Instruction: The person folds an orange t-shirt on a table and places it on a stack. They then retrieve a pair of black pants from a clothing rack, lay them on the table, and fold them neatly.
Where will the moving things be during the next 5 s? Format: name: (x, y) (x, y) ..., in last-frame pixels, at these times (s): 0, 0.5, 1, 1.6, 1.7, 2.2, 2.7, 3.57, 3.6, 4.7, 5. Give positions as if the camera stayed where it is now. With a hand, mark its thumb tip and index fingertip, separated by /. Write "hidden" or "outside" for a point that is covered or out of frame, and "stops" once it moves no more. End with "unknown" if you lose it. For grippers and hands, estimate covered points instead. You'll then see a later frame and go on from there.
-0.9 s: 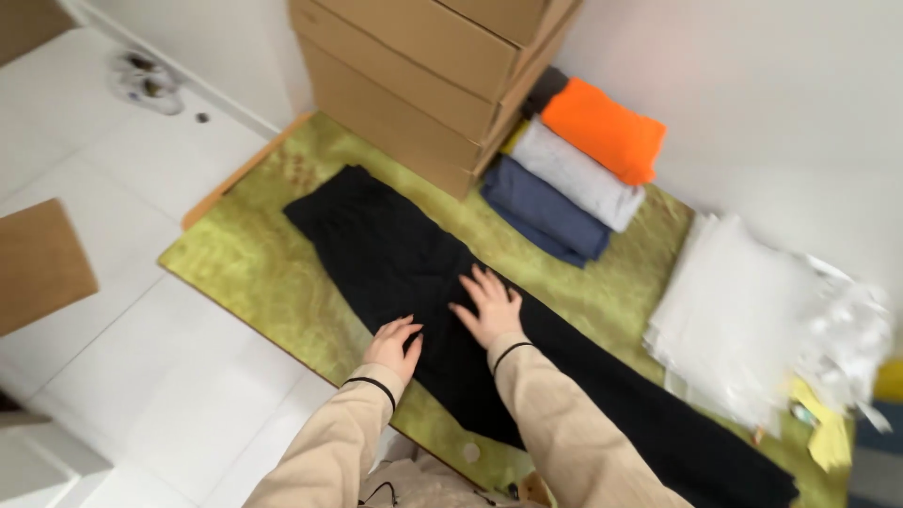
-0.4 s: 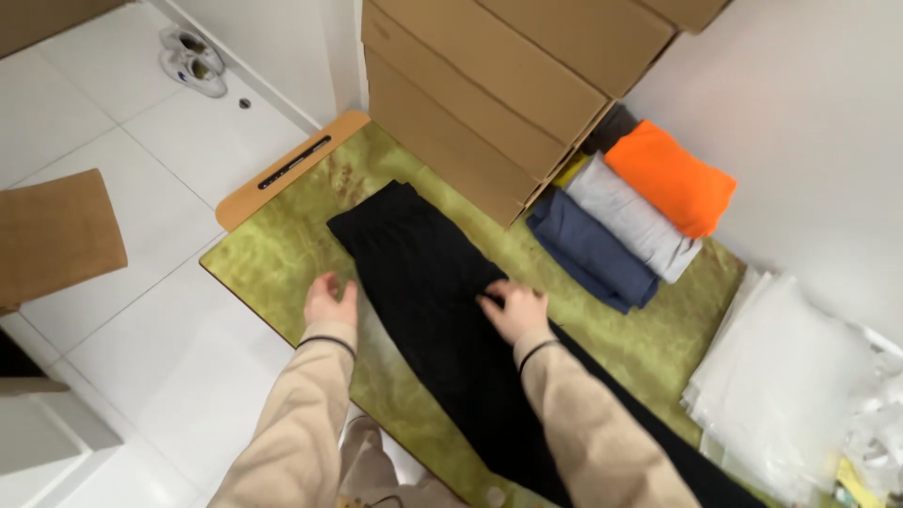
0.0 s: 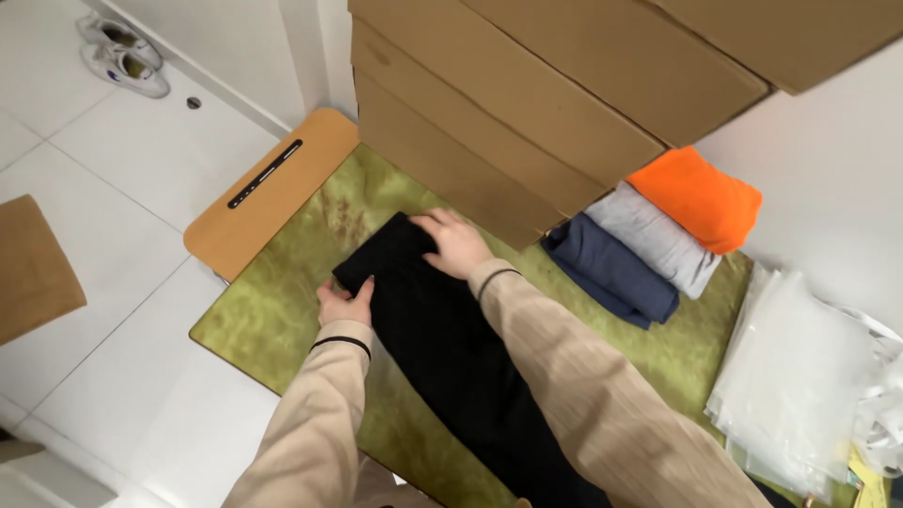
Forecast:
black pants: (466, 374) (448, 364) (496, 391) (515, 414) (510, 417) (499, 386) (528, 381) (551, 409) (553, 413) (502, 386) (523, 386)
left hand: (371, 281)/(330, 282) (367, 283)/(339, 272) (417, 344)/(425, 319) (426, 343)/(388, 305) (425, 342)/(395, 315) (413, 311)/(404, 285) (434, 325)/(420, 295) (493, 400)/(488, 369) (501, 410)/(494, 380) (416, 331)/(415, 303) (469, 379)/(458, 354)
right hand: (424, 258)/(411, 220) (409, 248)/(390, 227) (470, 292)/(466, 267) (471, 296)/(439, 268) (471, 296)/(442, 272) (471, 267)/(464, 244) (489, 287)/(480, 255) (539, 353)/(531, 322) (544, 360)/(537, 331) (495, 295)/(485, 265) (511, 339)/(509, 308)

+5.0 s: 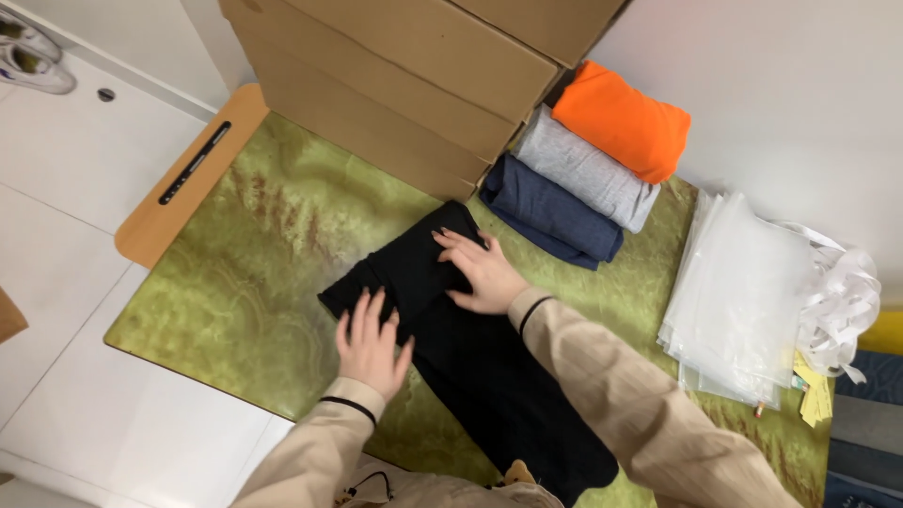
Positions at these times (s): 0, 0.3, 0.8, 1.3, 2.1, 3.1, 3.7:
black pants: (466, 339) (470, 335) (462, 338) (475, 356) (457, 334) (470, 343) (518, 367)
left hand: (411, 340)/(396, 317) (386, 304)/(352, 249) (382, 308)/(364, 267) (433, 363)/(428, 341) (393, 314)/(388, 275) (435, 356)/(405, 301) (518, 438)/(516, 403)
right hand: (451, 294)/(444, 263) (444, 262)/(416, 221) (439, 261)/(419, 226) (482, 329)/(483, 303) (460, 283)/(444, 245) (484, 311)/(447, 274) (550, 410)/(546, 360)

